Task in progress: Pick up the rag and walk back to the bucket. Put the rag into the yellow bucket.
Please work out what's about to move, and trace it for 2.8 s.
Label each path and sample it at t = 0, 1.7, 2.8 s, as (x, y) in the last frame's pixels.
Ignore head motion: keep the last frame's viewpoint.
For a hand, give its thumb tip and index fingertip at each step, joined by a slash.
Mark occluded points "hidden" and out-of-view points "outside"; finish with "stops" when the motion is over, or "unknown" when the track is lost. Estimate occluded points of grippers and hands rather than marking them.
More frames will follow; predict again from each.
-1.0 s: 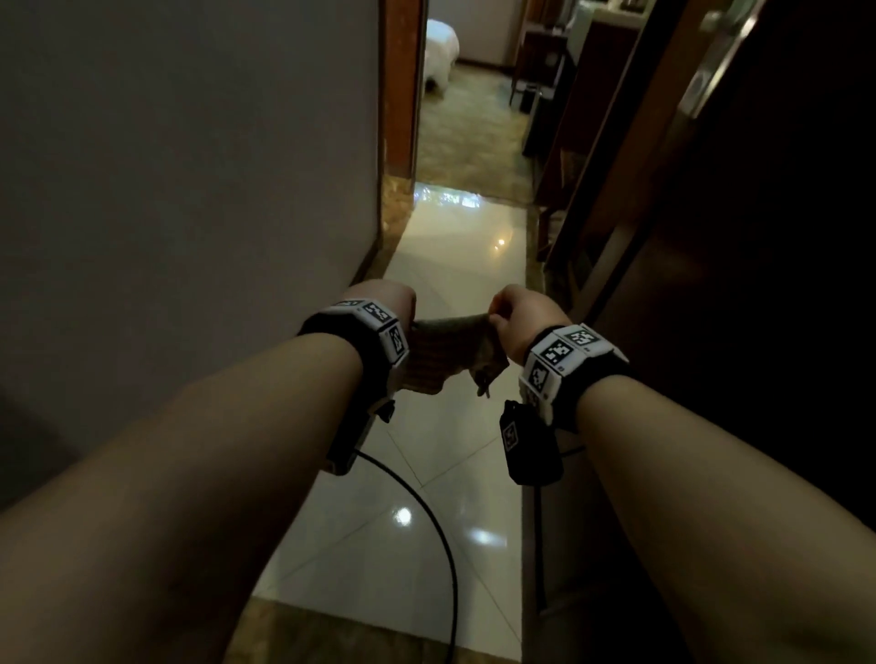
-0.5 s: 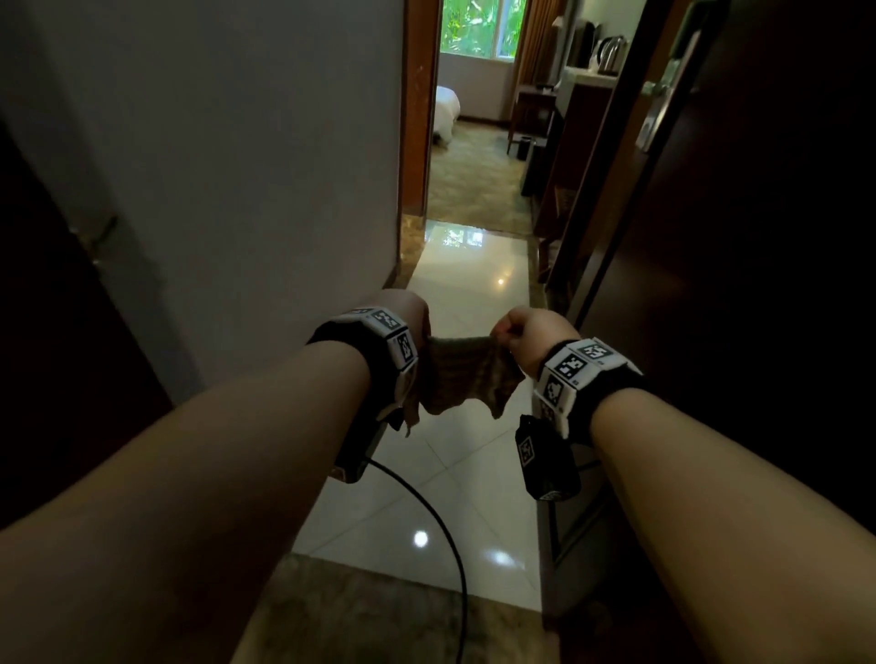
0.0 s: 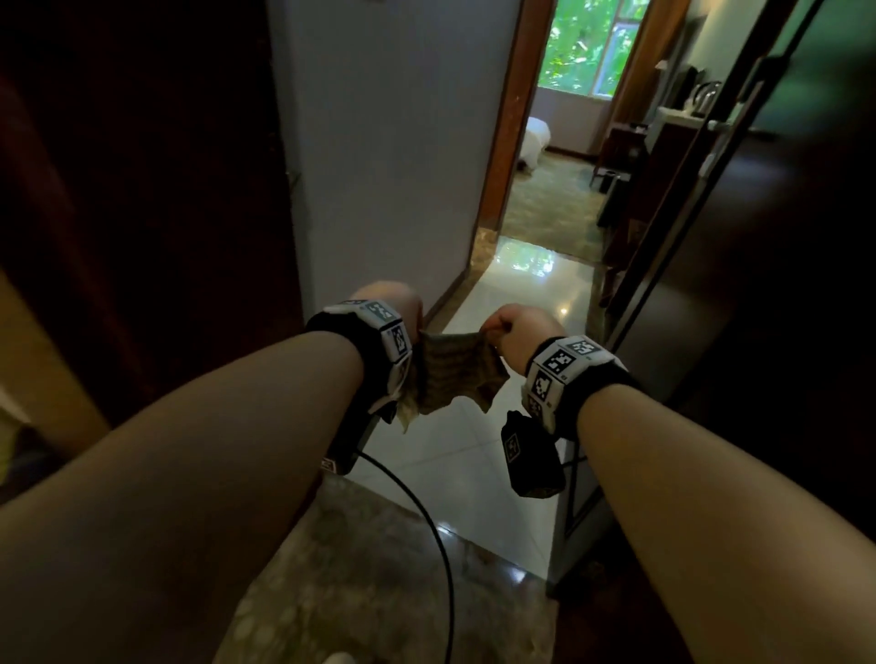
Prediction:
brown striped rag: (454, 368) outside outside
left hand: (407, 327)/(405, 321) outside outside/(4, 554)
right hand: (495, 327)/(477, 333) outside (13, 553)/(4, 550)

